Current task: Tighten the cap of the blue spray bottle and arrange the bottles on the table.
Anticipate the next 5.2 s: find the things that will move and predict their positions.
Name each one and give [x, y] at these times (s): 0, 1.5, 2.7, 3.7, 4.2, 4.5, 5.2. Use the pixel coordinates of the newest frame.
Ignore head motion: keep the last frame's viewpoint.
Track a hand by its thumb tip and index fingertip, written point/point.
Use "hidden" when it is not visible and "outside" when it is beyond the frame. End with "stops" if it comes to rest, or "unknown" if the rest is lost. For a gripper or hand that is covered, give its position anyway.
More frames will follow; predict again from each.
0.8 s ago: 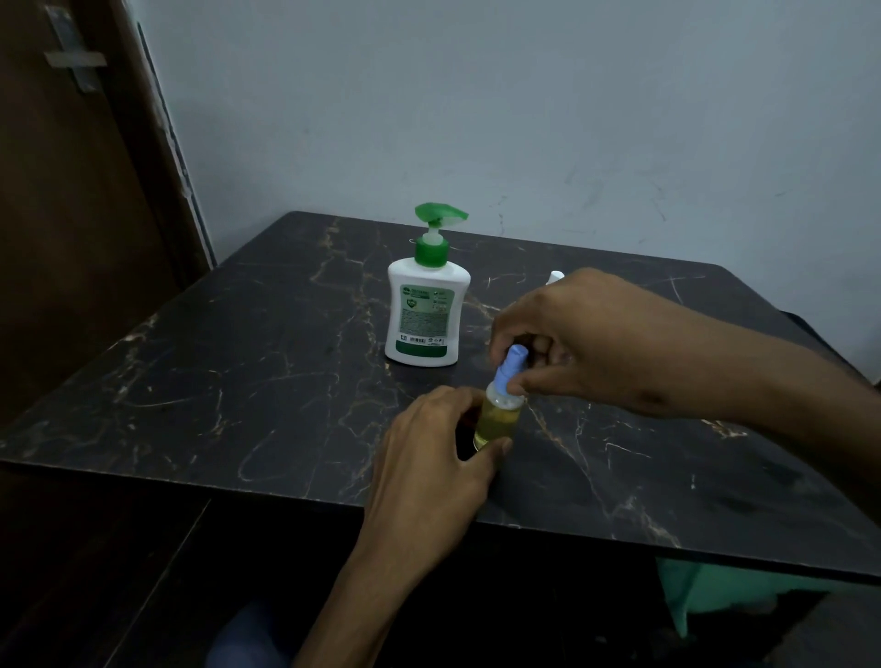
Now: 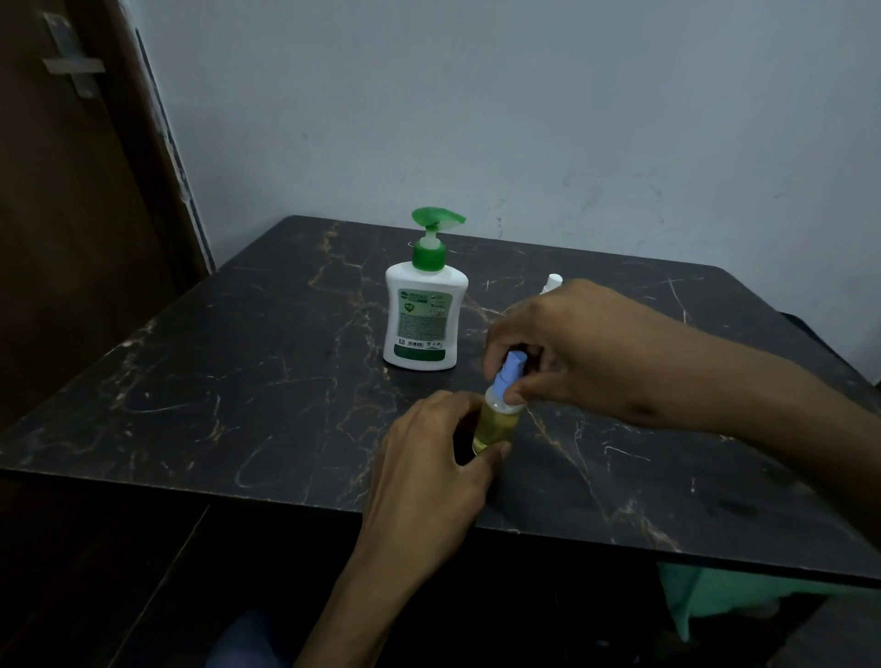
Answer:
blue-capped spray bottle: [500, 408] [507, 394] [535, 323] [544, 314] stops
white-capped spray bottle: [551, 285] [551, 285] [583, 328] [576, 318] stops
white and green soap pump bottle: [424, 304] [424, 304] [424, 304] [424, 304] [426, 304] [430, 297] [448, 279]
left hand: [509, 439]/[502, 409] [512, 428]/[507, 418] [536, 354]/[532, 331] [544, 376]/[540, 337] [425, 380]/[401, 321] [429, 356]/[427, 312] [445, 333]/[443, 294]
right hand: [500, 395]/[491, 382] [551, 366]/[572, 332] [557, 355]/[567, 318] [591, 364]/[608, 327] [595, 389]/[608, 356] [599, 387]/[611, 356] [564, 344]/[575, 311]

